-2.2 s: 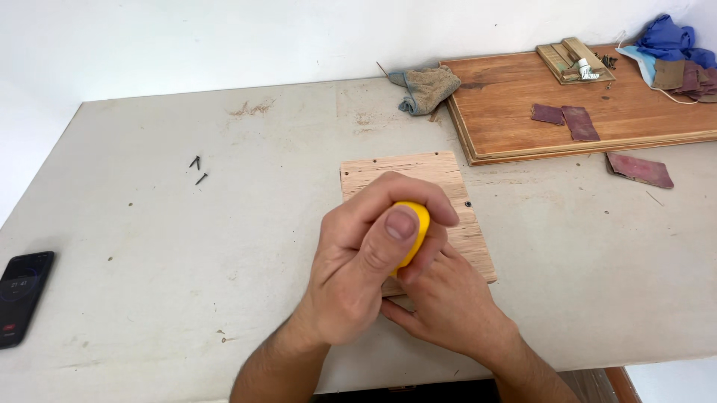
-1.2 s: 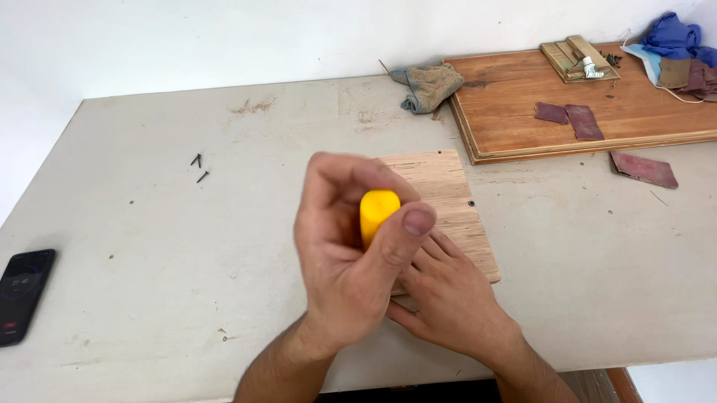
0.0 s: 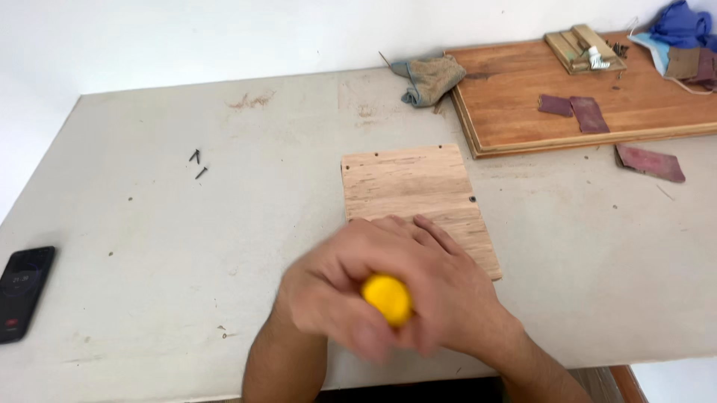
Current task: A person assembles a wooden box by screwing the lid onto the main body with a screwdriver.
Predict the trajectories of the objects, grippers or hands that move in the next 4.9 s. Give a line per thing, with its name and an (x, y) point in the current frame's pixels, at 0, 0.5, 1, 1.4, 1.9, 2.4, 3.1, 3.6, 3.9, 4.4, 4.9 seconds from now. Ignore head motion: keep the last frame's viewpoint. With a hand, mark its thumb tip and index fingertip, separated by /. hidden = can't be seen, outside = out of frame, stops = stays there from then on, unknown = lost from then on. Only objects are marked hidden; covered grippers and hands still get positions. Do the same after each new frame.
yellow-handled screwdriver: (387, 299) (400, 274) (376, 219) (414, 226) (290, 160) (333, 147) (359, 222) (381, 222) (356, 233) (302, 248) (296, 237)
left hand: (408, 291)/(437, 295) (389, 224)/(420, 266) (359, 174)/(392, 192) (397, 191)/(438, 210) (210, 130)/(275, 125) (268, 107)/(290, 104) (291, 195)/(354, 200) (353, 206)/(390, 198) (336, 202)/(369, 219) (251, 207)/(273, 203) (298, 193)/(300, 182)
right hand: (368, 266)/(412, 226) (371, 292)/(368, 257) (369, 297)/(368, 246) (376, 296)/(382, 272) (364, 298)/(362, 241) (364, 296)/(363, 240) (366, 297)/(365, 244) (365, 297)/(371, 247) (366, 295)/(367, 243) (401, 312)/(391, 254) (503, 262)/(494, 246)

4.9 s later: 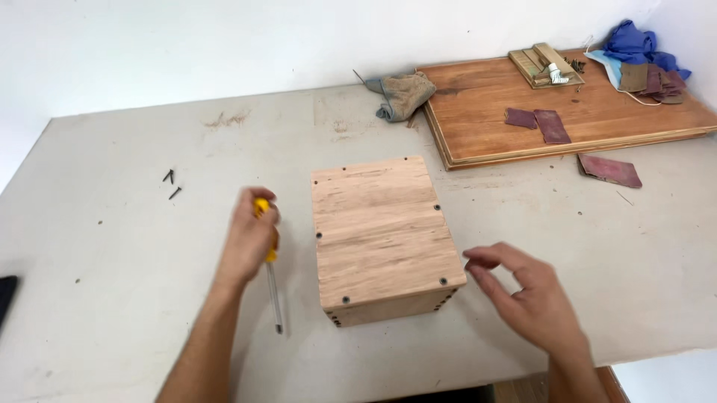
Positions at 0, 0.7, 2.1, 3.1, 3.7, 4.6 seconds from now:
yellow-handled screwdriver: (270, 255) (312, 233) stops
black screw: (175, 193) (175, 193) (175, 175) (387, 102) (405, 107) hidden
black screw: (173, 177) (173, 177) hidden (361, 146) (345, 157) hidden
left hand: (273, 211)/(276, 200) (293, 233)/(289, 209) (161, 189)/(172, 183) (374, 151)/(378, 139) (342, 162)/(350, 152) (344, 166)/(348, 160)
right hand: (474, 272)/(465, 257) (450, 310)/(449, 274) (453, 319)/(459, 291) (405, 150)/(397, 147) (408, 149)/(393, 146) (409, 155)/(400, 158)

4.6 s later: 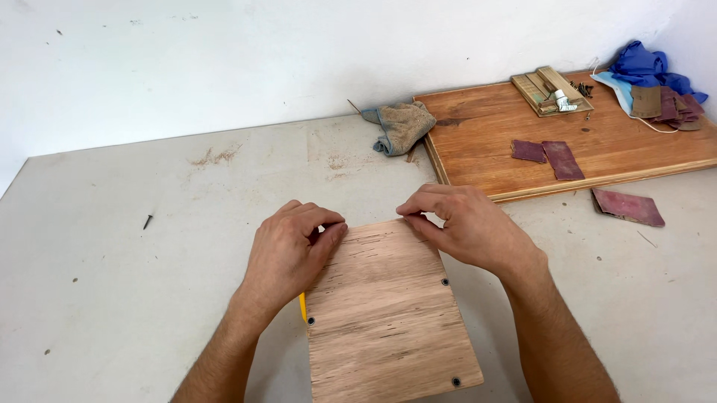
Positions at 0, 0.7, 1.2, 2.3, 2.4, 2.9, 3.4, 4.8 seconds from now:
yellow-handled screwdriver: (303, 308) (303, 308) (303, 308) (303, 308) (303, 308) (303, 308) (303, 308) (281, 275)
left hand: (338, 228)/(343, 220) (327, 234)/(344, 206) (338, 229)/(341, 225) (340, 235)/(345, 224) (342, 234)/(342, 224) (338, 237)/(349, 228) (344, 238)/(342, 208) (286, 232)/(282, 218)

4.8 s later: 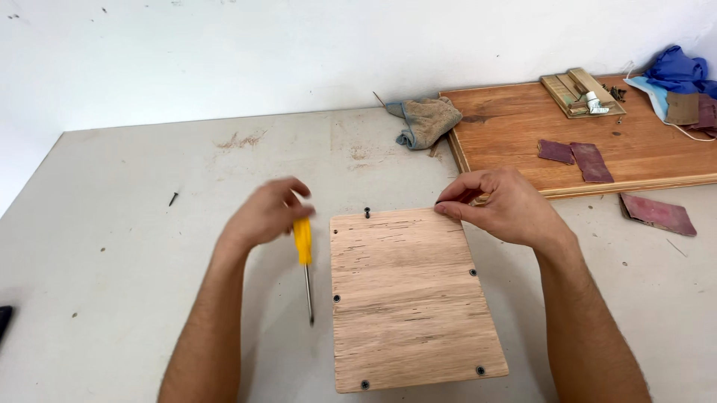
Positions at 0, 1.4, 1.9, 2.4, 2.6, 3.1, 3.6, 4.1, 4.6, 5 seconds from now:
yellow-handled screwdriver: (305, 257) (512, 87) (550, 65) (566, 88) (586, 87) (555, 91) (567, 92) (510, 79) (529, 93) (532, 97)
black screw: hidden (439, 208) (441, 211) (440, 209) (474, 197) (469, 199) (467, 198) (469, 198) (471, 199) (451, 204)
left hand: (312, 216)/(308, 202) (436, 55)/(443, 61) (510, 65)/(469, 60) (479, 37)/(478, 57) (495, 42)/(481, 64) (474, 45)/(494, 52) (485, 49)/(512, 76) (487, 65)/(449, 51) (470, 72)/(458, 77) (471, 52)/(481, 64)
right hand: (442, 213)/(438, 204) (446, 211)/(430, 210) (446, 211)/(430, 211) (445, 208)/(429, 206) (453, 182)/(432, 175) (441, 165)/(441, 165) (450, 176)/(437, 184) (439, 181)/(428, 178) (432, 189)/(430, 187) (434, 183)/(441, 192)

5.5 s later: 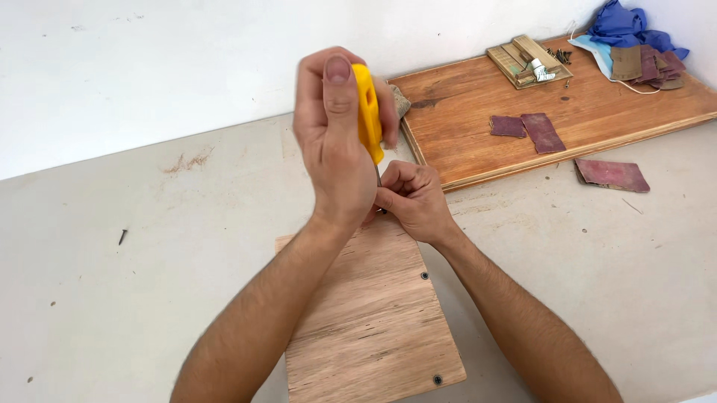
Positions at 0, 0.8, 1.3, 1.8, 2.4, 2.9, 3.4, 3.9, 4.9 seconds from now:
yellow-handled screwdriver: (370, 129) (379, 122) (378, 121) (378, 120) (379, 126) (381, 147) (346, 142) (368, 127) (242, 168)
left hand: (335, 64)/(371, 84) (399, 29)/(401, 88) (369, 46)/(391, 66) (380, 31)/(400, 84) (353, 23)/(387, 89) (374, 28)/(373, 111) (338, 46)/(334, 100) (363, 41)/(380, 83) (178, 87)/(188, 107)
right hand: (368, 194)/(383, 200) (362, 194)/(390, 203) (371, 203)/(372, 220) (376, 230)/(364, 225) stops

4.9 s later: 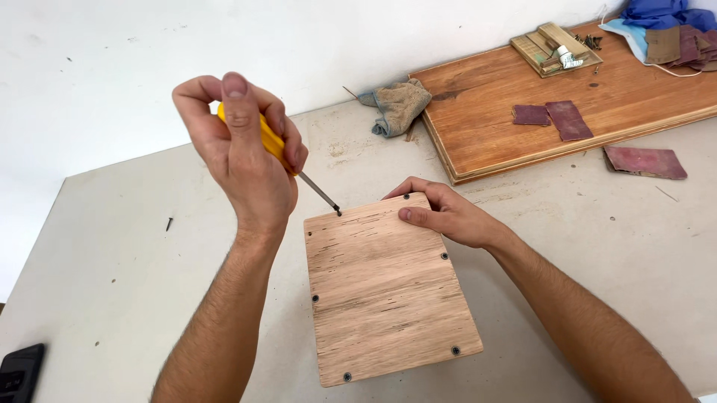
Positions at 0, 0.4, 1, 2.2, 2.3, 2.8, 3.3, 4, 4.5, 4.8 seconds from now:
yellow-handled screwdriver: (278, 151) (285, 138) (319, 131) (285, 143) (291, 150) (272, 153) (290, 121) (271, 148) (282, 162) (273, 152)
left hand: (228, 82)/(234, 99) (223, 67)/(241, 73) (289, 53)/(320, 72) (229, 84)/(277, 97) (234, 93)/(265, 104) (254, 117)/(260, 113) (301, 120)/(291, 93) (251, 116)/(266, 84) (233, 125)/(295, 125) (257, 122)/(258, 118)
right hand: (400, 211)/(387, 206) (401, 212)/(387, 206) (401, 211)/(388, 207) (398, 213)/(385, 200) (387, 213)/(370, 193) (344, 215)/(333, 217) (344, 218)/(335, 220) (345, 217)/(335, 218) stops

